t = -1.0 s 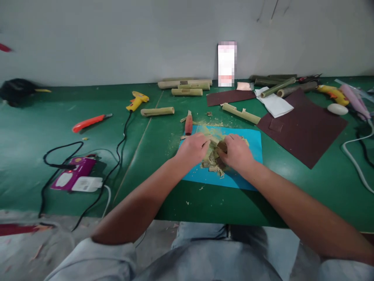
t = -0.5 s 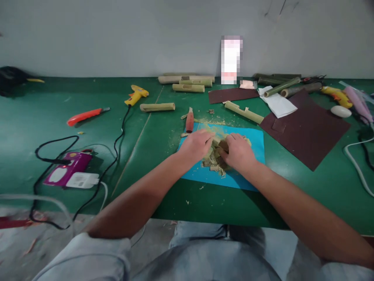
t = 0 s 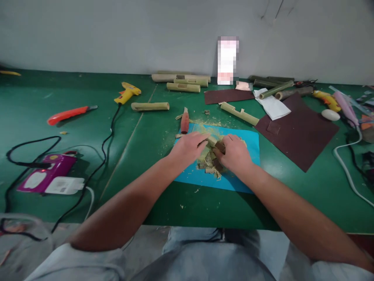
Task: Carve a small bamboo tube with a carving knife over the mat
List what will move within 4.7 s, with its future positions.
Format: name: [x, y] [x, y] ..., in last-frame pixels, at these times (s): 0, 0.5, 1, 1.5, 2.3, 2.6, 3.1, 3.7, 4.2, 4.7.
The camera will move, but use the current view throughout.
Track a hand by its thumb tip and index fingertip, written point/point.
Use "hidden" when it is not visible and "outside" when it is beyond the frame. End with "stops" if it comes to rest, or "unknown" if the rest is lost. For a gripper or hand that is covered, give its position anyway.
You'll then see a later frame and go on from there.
left hand: [207, 141]/[211, 136] [206, 139]/[211, 136] [207, 141]/[211, 137] [206, 141]/[211, 137] [208, 142]/[214, 139] [209, 143]/[215, 139] stops

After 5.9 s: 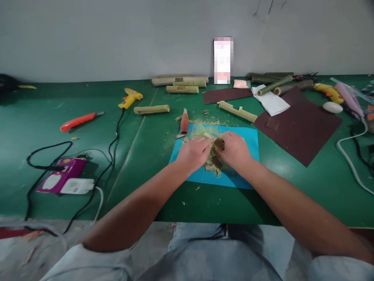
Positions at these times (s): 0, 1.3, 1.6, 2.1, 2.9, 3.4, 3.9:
small folded piece of brown sandpaper: hidden hidden hidden hidden hidden [206, 138] [192, 130]
left hand: [212, 143]/[216, 138] [213, 145]/[217, 141] [214, 145]/[216, 144] [212, 146]/[217, 142] [211, 144]/[215, 140] [206, 137]/[211, 132] [197, 130]/[199, 131]

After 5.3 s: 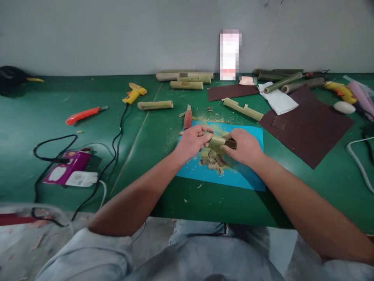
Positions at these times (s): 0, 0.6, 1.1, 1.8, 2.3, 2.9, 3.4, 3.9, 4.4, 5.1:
small folded piece of brown sandpaper: [205, 133] [206, 131] [205, 132] [205, 132] [204, 132] [204, 131] [205, 130] [201, 126] [201, 129] [202, 134]
left hand: [213, 135]/[213, 134] [212, 134]/[212, 132] [212, 134]/[213, 132] [211, 133]/[211, 131] [211, 133]/[211, 131] [211, 133]/[211, 131] [211, 133]/[212, 130] [205, 127]/[208, 125] [207, 130]/[211, 128] [206, 135]/[212, 128]
right hand: [222, 146]/[227, 144] [221, 147]/[227, 145] [221, 147]/[227, 146] [219, 146]/[227, 146] [221, 144]/[228, 144] [221, 145]/[228, 144] [223, 143]/[230, 143] [221, 144]/[226, 142] [225, 143]/[227, 141] [231, 146]/[236, 144]

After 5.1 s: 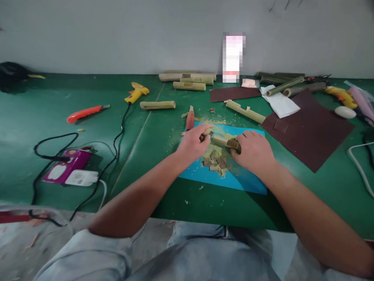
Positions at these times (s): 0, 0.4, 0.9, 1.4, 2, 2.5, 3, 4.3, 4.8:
small folded piece of brown sandpaper: [205, 136] [210, 138] [212, 141] [216, 137] [220, 144] [222, 141] [220, 141] [225, 143] [226, 145]
left hand: [208, 136]/[214, 130] [214, 139]/[216, 137] [219, 146]/[217, 139] [218, 138]/[219, 135] [222, 143]/[224, 143] [222, 145]/[224, 140] [220, 145]/[220, 142] [226, 143]/[216, 155] [227, 144]/[216, 157]
right hand: [234, 148]/[238, 146] [226, 150]/[231, 151] [224, 149]/[231, 151] [225, 144]/[227, 135] [224, 145]/[224, 142] [226, 144]/[225, 139] [226, 144]/[229, 148] [221, 150]/[226, 158] [222, 152]/[227, 159]

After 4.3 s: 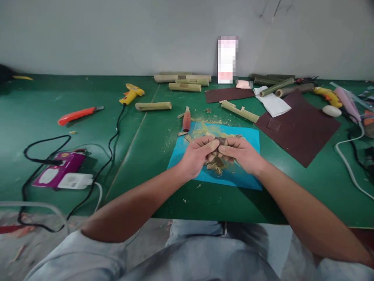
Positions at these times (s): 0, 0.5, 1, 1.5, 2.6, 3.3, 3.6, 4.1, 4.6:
left hand: [222, 141]/[213, 153] [222, 142]/[212, 155] [215, 142]/[207, 151] [218, 142]/[212, 143] [225, 151]/[219, 146] [225, 148]/[218, 148] [226, 148]/[217, 150] [226, 151]/[216, 152] [225, 150]/[219, 158]
right hand: [217, 148]/[222, 156] [217, 150]/[223, 157] [219, 145]/[226, 151] [219, 146]/[221, 150] [220, 144]/[226, 146] [220, 144]/[222, 143] [220, 143]/[225, 147] [219, 143]/[229, 151] [221, 139]/[225, 146]

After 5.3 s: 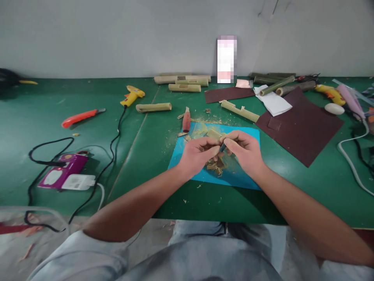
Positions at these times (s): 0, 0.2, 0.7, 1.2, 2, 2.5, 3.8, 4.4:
short bamboo tube with a cut-out slot: [217, 136] [217, 136] [217, 136] [217, 136] [217, 136] [217, 136] [221, 140] [221, 143]
small folded piece of brown sandpaper: [223, 145] [219, 143] [220, 141] [218, 142] [220, 143] [219, 144] [199, 131] [203, 135]
left hand: [222, 148]/[221, 148] [218, 146]/[218, 146] [213, 142]/[214, 138] [219, 147]/[219, 142] [219, 141]/[211, 151] [222, 144]/[212, 158] [207, 132]/[204, 133] [210, 135]/[212, 134]
right hand: [223, 139]/[224, 144] [219, 143]/[222, 143] [223, 144]/[225, 149] [221, 143]/[225, 152] [215, 149]/[224, 157] [217, 150]/[222, 157] [224, 148]/[230, 148] [221, 150]/[226, 150]

